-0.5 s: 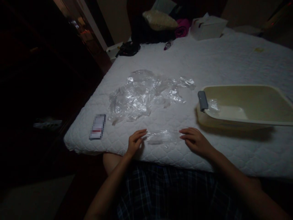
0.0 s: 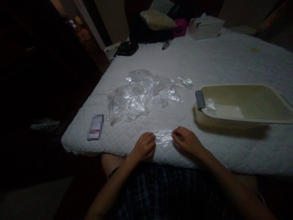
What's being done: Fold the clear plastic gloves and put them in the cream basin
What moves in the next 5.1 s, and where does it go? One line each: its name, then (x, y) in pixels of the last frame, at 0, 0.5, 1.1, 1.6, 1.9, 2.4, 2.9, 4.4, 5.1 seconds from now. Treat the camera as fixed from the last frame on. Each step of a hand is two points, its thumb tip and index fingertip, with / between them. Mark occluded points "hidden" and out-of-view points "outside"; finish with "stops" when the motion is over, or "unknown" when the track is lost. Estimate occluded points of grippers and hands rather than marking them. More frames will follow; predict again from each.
clear plastic glove: (163, 138) (164, 139) (163, 136) (162, 130) (161, 132) (161, 132) (163, 134) (157, 123) (156, 122)
left hand: (154, 147)/(156, 144) (151, 149)/(157, 142) (147, 148)/(152, 138) (161, 156)/(164, 147) (159, 155)/(164, 150) (156, 139)/(158, 136) (156, 137)/(158, 134) (154, 129)/(154, 134) (154, 129)/(154, 132)
right hand: (173, 136)/(173, 137) (172, 133)/(175, 135) (168, 144)/(166, 143) (169, 129)/(165, 128) (170, 128)/(165, 126) (171, 134)/(165, 130) (170, 133)/(166, 131) (161, 132)/(154, 128) (162, 130)/(157, 127)

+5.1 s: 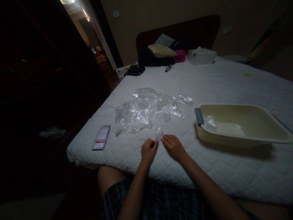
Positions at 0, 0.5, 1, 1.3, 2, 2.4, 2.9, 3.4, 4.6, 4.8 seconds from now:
clear plastic glove: (159, 135) (159, 136) (159, 135) (159, 134) (159, 136) (163, 138) (205, 120) (206, 122) stops
left hand: (157, 142)/(156, 146) (157, 143)/(156, 135) (158, 143)/(159, 137) (158, 142)/(159, 137) (158, 143)/(159, 137) (153, 141)/(153, 136) (155, 143)/(154, 137) (155, 143)/(154, 138) (155, 143)/(156, 142) (155, 143)/(156, 142)
right hand: (165, 143)/(160, 141) (165, 144)/(160, 140) (165, 145)/(163, 140) (165, 147)/(160, 138) (164, 144)/(161, 139) (169, 139)/(166, 139) (213, 110)/(209, 115) (208, 114)/(208, 118) (205, 118)/(205, 115) (209, 118)/(207, 115)

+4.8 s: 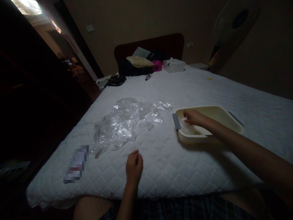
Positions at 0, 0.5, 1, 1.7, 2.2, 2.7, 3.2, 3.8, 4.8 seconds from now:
clear plastic glove: (145, 125) (145, 125) (145, 125) (145, 125) (145, 125) (145, 125) (144, 130) (150, 143) (148, 148)
left hand: (140, 156)/(141, 155) (140, 156)/(141, 154) (140, 156)/(141, 155) (139, 155)/(141, 154) (139, 154)/(141, 154) (130, 150)/(131, 150) (130, 149)/(131, 150) (142, 148)/(147, 150) (138, 147)/(140, 150)
right hand: (185, 121)/(184, 118) (187, 130)/(182, 126) (184, 132)/(178, 124) (161, 124)/(162, 124) (151, 143)/(149, 142) (149, 136)/(146, 132) (149, 136)/(148, 135) (155, 148)/(155, 145) (156, 143)/(155, 143)

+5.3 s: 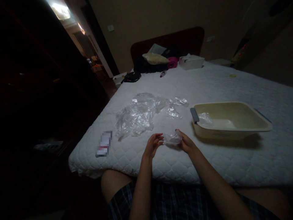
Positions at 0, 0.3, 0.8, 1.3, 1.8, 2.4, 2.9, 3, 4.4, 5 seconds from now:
clear plastic glove: (172, 139) (171, 138) (165, 141) (164, 142) (164, 141) (167, 140) (172, 142) (171, 142) (170, 134) (166, 146)
left hand: (156, 135)/(159, 135) (164, 143)/(165, 139) (163, 140)/(163, 139) (160, 139)/(161, 137) (160, 140)/(159, 139) (156, 137)/(157, 134) (154, 135)/(161, 136) (154, 136)/(161, 138) (156, 137)/(155, 135) (150, 134)/(155, 134)
right hand: (176, 130)/(176, 132) (175, 131)/(172, 131) (172, 132)/(170, 133) (168, 138)/(166, 135) (168, 139)/(169, 139) (177, 132)/(178, 133) (179, 140)/(176, 133) (179, 139)/(176, 132) (166, 145)/(160, 142) (173, 132)/(172, 131)

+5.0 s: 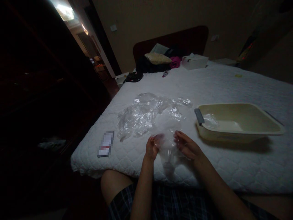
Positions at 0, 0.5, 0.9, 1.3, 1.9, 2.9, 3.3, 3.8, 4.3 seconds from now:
clear plastic glove: (168, 148) (171, 150) (174, 152) stops
left hand: (153, 135)/(158, 135) (158, 137)/(159, 135) (158, 137)/(159, 136) (159, 139)/(160, 137) (153, 139)/(154, 142) (159, 131)/(157, 134) (159, 131)/(157, 134) (157, 130)/(156, 134) (149, 140)/(148, 141)
right hand: (176, 133)/(175, 133) (175, 137)/(176, 137) (181, 125)/(178, 130) (176, 130)/(176, 128) (176, 130)/(176, 129) (179, 131)/(179, 131) (180, 133)/(179, 132) (180, 133)/(178, 132) (184, 131)/(183, 130)

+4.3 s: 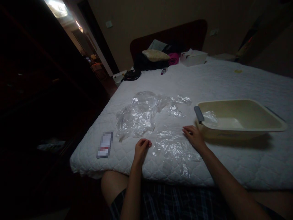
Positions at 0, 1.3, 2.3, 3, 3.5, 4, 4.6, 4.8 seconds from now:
left hand: (148, 140)/(148, 141) (153, 147)/(156, 141) (155, 144)/(155, 146) (157, 147)/(157, 146) (157, 146)/(157, 147) (150, 140)/(152, 141) (157, 137)/(157, 138) (157, 136)/(157, 137)
right hand: (184, 130)/(182, 128) (156, 147)/(156, 149) (164, 138)/(165, 140) (166, 140)/(165, 140) (167, 141)/(166, 143) (183, 131)/(183, 133) stops

